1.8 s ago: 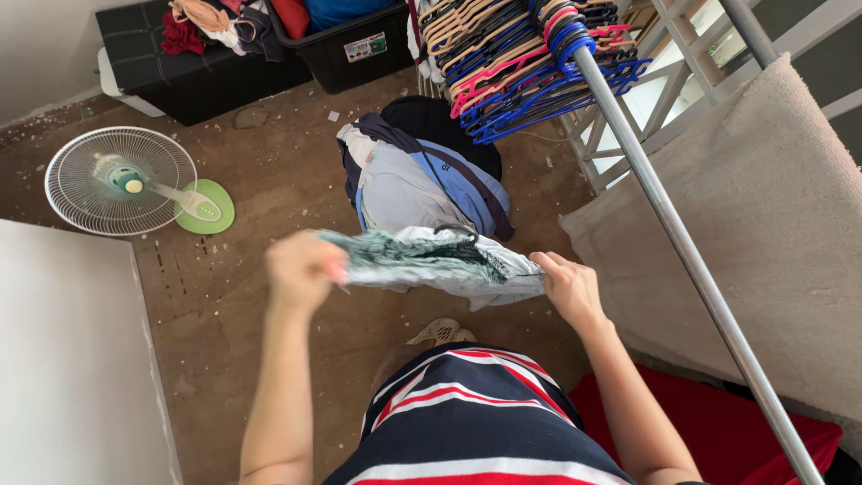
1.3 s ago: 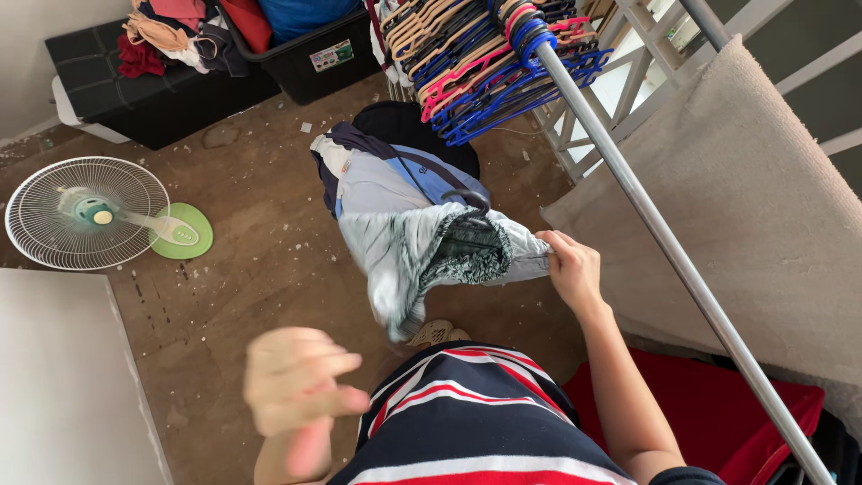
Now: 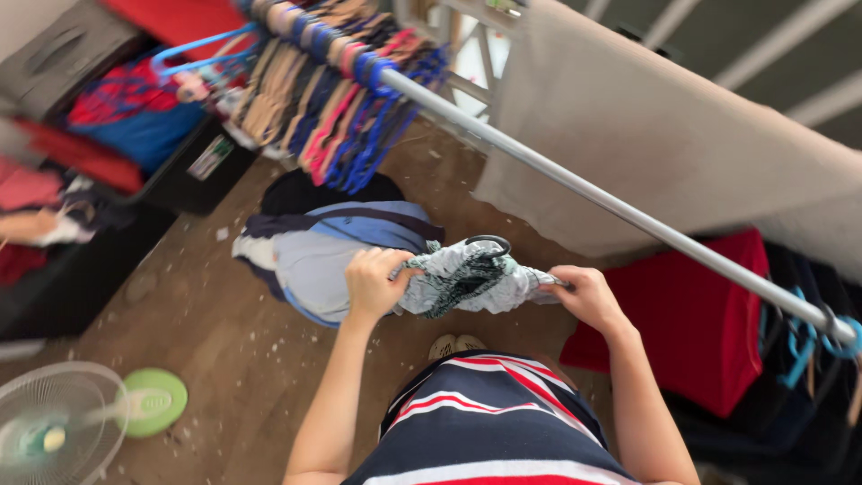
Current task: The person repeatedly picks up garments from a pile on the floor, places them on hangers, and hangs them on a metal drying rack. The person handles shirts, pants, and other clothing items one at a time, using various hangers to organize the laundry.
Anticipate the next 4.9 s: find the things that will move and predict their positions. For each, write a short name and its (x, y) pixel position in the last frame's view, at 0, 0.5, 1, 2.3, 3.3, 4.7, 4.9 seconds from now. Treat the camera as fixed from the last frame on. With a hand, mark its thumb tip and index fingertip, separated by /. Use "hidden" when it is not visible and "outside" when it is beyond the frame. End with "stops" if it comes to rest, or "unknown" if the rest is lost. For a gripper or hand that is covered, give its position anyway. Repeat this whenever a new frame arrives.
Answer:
grey patterned garment with dark green trim: (471, 280) (613, 314) (696, 313) (582, 269) stops
black plastic hanger: (485, 248) (675, 284) (769, 296) hidden hidden hidden hidden
blue, navy and white jacket: (323, 256) (323, 256) (323, 256) (323, 256) (332, 279) (319, 276) (318, 248)
left hand: (425, 269)/(411, 259) (596, 285)/(614, 249) (728, 345)/(771, 331) (396, 322)/(394, 306) (307, 375)/(301, 363) (230, 358)/(229, 349) (256, 360)/(267, 338)
right hand: (546, 287)/(547, 278) (677, 375)/(677, 370) (724, 371)/(723, 373) (463, 294)/(458, 279) (284, 261)/(288, 229) (165, 242)/(149, 249) (140, 191)/(123, 195)

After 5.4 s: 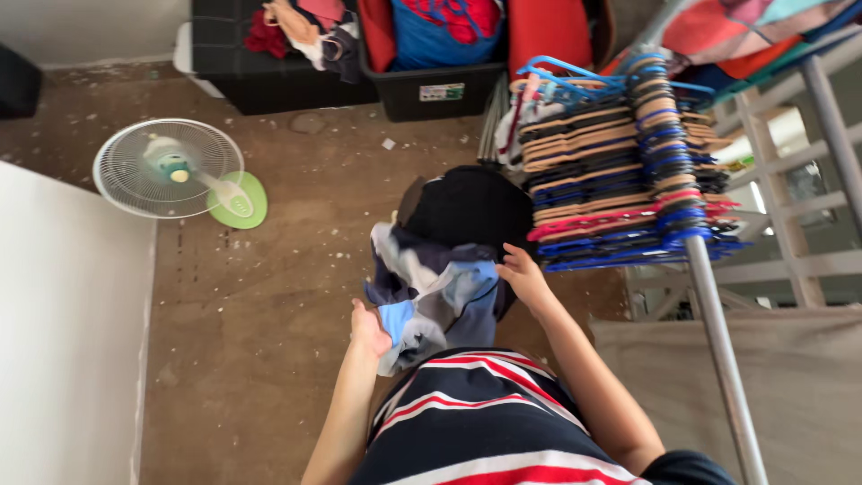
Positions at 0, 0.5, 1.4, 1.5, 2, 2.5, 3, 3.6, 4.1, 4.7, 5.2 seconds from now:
blue, navy and white jacket: (431, 296) (456, 317) (504, 291) (509, 296) (532, 327) (392, 330) (327, 328) (335, 321) (421, 367) (548, 434) (577, 435)
blue plastic hanger: hidden (637, 268) (584, 396) (574, 372) (559, 327) (416, 297) (281, 319) (309, 313) (452, 381) (596, 481) (628, 483)
left hand: (357, 288)/(397, 280) (462, 346)/(450, 335) (488, 240)/(494, 243) (495, 247)/(498, 248) (532, 362)/(523, 347) (355, 341)/(354, 341) (227, 349)/(218, 356) (268, 323)/(265, 318) (388, 384)/(387, 374) (514, 477)/(492, 452) (561, 435)/(568, 419)
right hand: (504, 261)/(510, 242) (618, 259)/(618, 266) (639, 444)/(633, 439) (628, 425)/(627, 411) (589, 333)/(589, 331) (458, 369)/(468, 332) (430, 251)/(423, 247) (410, 354)/(412, 317) outside/(471, 459) outside outside

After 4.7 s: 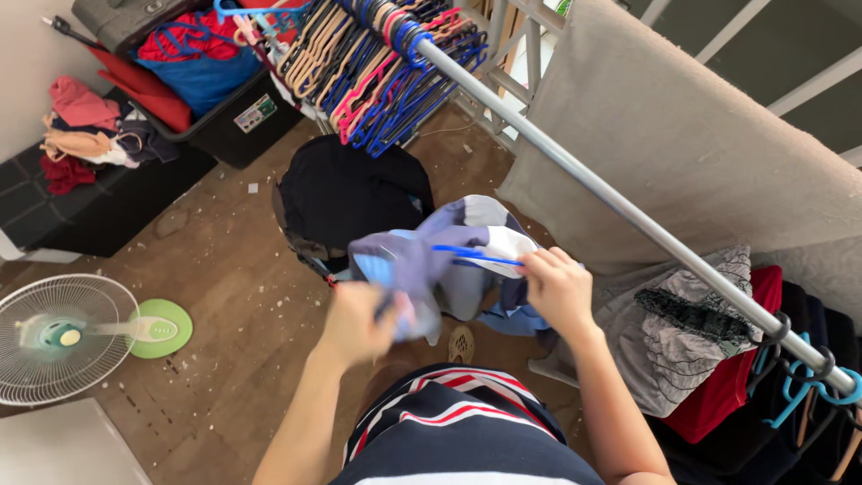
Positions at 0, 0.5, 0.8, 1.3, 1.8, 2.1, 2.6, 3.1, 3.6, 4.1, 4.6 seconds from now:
blue, navy and white jacket: (451, 269) (477, 259) (484, 239) (489, 254) (547, 277) (620, 309) (654, 288) (621, 289) (621, 289) (621, 289) hidden
blue plastic hanger: (465, 256) (491, 242) (495, 215) (487, 238) (614, 277) (719, 330) (718, 305) (713, 315) (713, 315) hidden hidden
left hand: (403, 297)/(381, 297) (435, 252)/(432, 239) (439, 231)/(435, 219) (449, 203)/(449, 191) (564, 253)/(587, 231) (630, 309)/(663, 297) (675, 310)/(699, 309) (613, 271)/(630, 265) (433, 242)/(441, 227) (280, 257)/(280, 238) (273, 253)/(270, 242)
right hand: (521, 271)/(521, 269) (573, 244)/(557, 223) (519, 226)/(530, 195) (524, 270)/(527, 256) (610, 335)/(625, 324) (697, 370)/(713, 367) (691, 332)/(703, 331) (641, 295)/(641, 288) (480, 232)/(466, 225) (358, 232)/(348, 213) (344, 204)/(363, 186)

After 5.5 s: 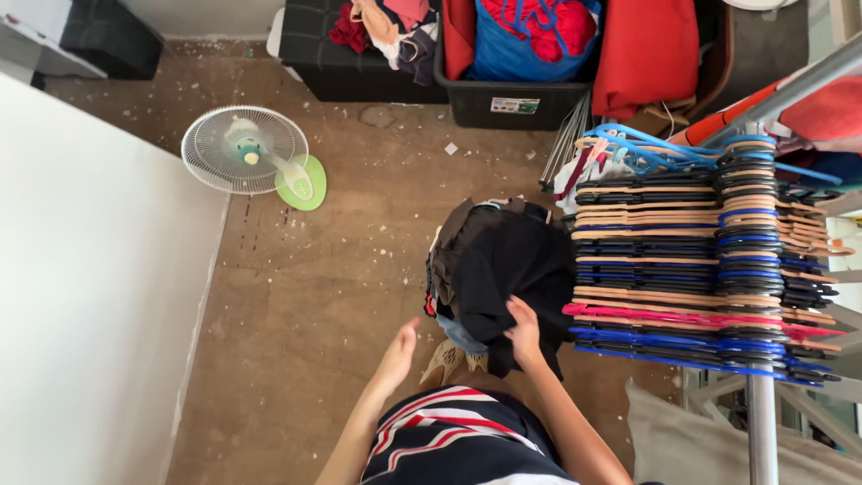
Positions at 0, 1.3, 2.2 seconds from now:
black pants: (515, 283) (423, 323) (372, 217)
left hand: (410, 322)/(416, 312) (302, 341)/(272, 308) (228, 291)/(236, 278)
right hand: (508, 294)/(506, 286) (360, 311)/(353, 307) (389, 302)/(386, 290)

